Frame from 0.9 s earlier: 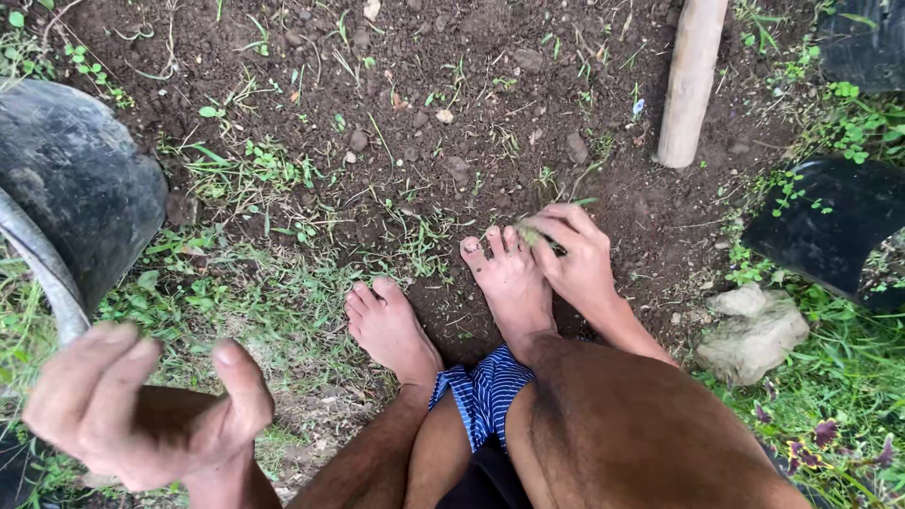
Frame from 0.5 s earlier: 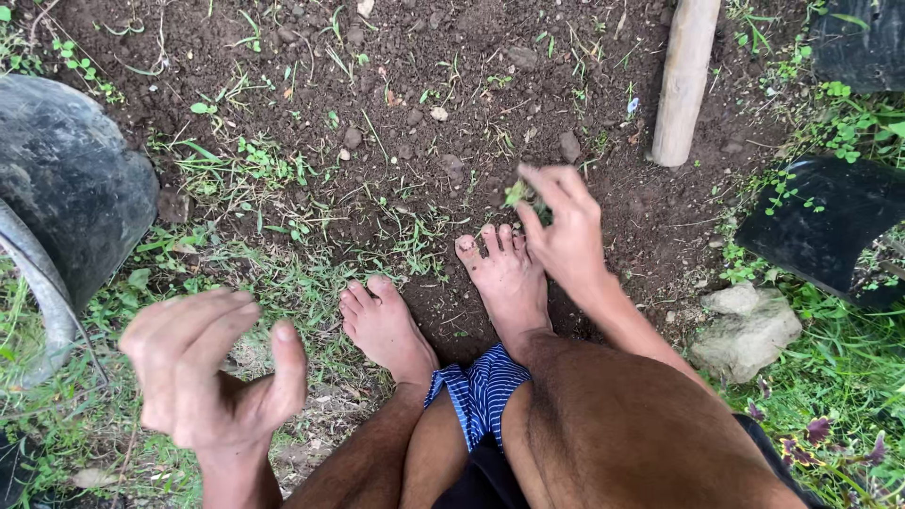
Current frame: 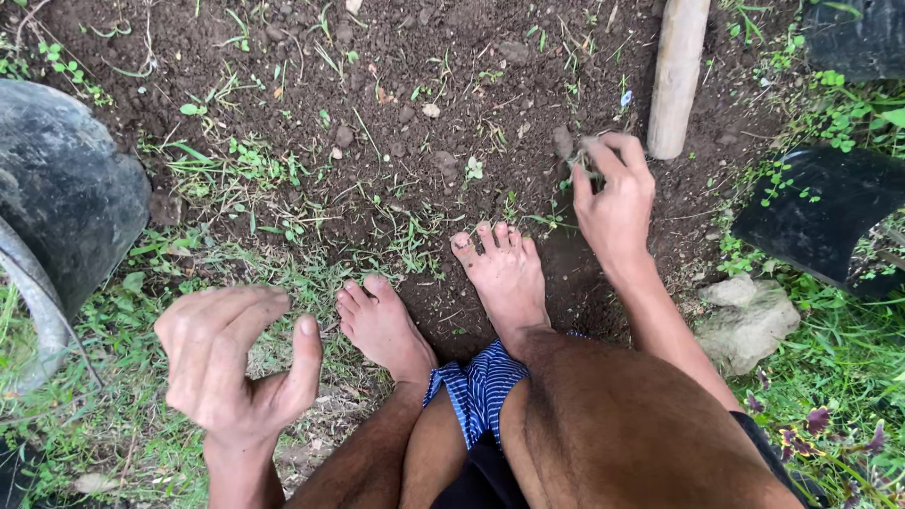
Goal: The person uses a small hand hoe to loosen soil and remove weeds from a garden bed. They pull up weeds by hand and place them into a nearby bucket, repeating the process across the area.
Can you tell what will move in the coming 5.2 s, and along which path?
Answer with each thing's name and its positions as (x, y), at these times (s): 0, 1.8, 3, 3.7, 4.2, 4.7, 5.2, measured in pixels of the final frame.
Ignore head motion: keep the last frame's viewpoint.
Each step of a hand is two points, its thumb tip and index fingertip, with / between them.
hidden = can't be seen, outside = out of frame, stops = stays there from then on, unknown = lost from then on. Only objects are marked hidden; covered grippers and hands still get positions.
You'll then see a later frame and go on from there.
left hand: (299, 311)/(279, 306) (340, 299)/(326, 284) (344, 302)/(329, 287) (343, 308)/(329, 296) (339, 308)/(327, 296) (337, 311)/(326, 300) (349, 326)/(334, 300)
right hand: (573, 170)/(581, 146) outside outside outside outside (593, 64)/(593, 28) unknown

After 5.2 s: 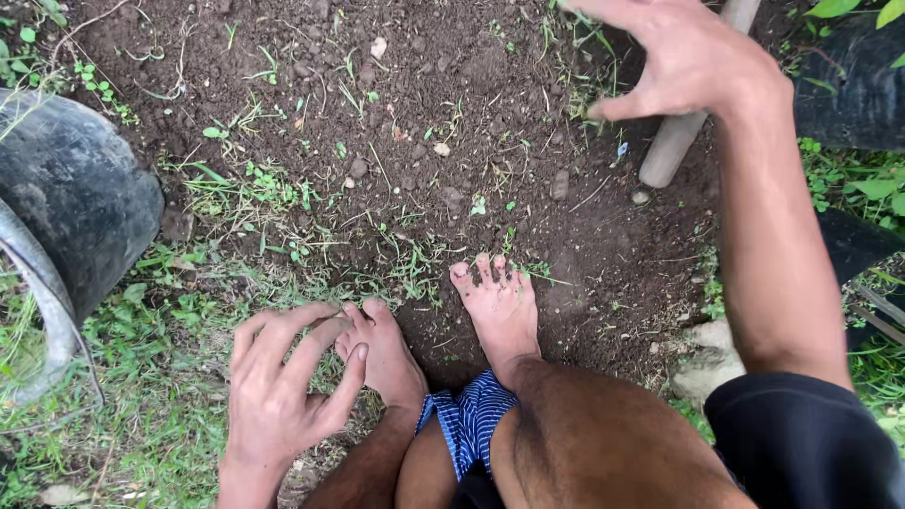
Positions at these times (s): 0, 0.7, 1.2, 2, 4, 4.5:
bunch of green weeds: (583, 59) (645, 55) (667, 54) (622, 99) hidden outside
left hand: (355, 348)/(343, 322) (358, 342)/(349, 322) (354, 344)/(345, 324) (356, 344)/(346, 325) (375, 328)/(363, 304) (373, 329)/(360, 304)

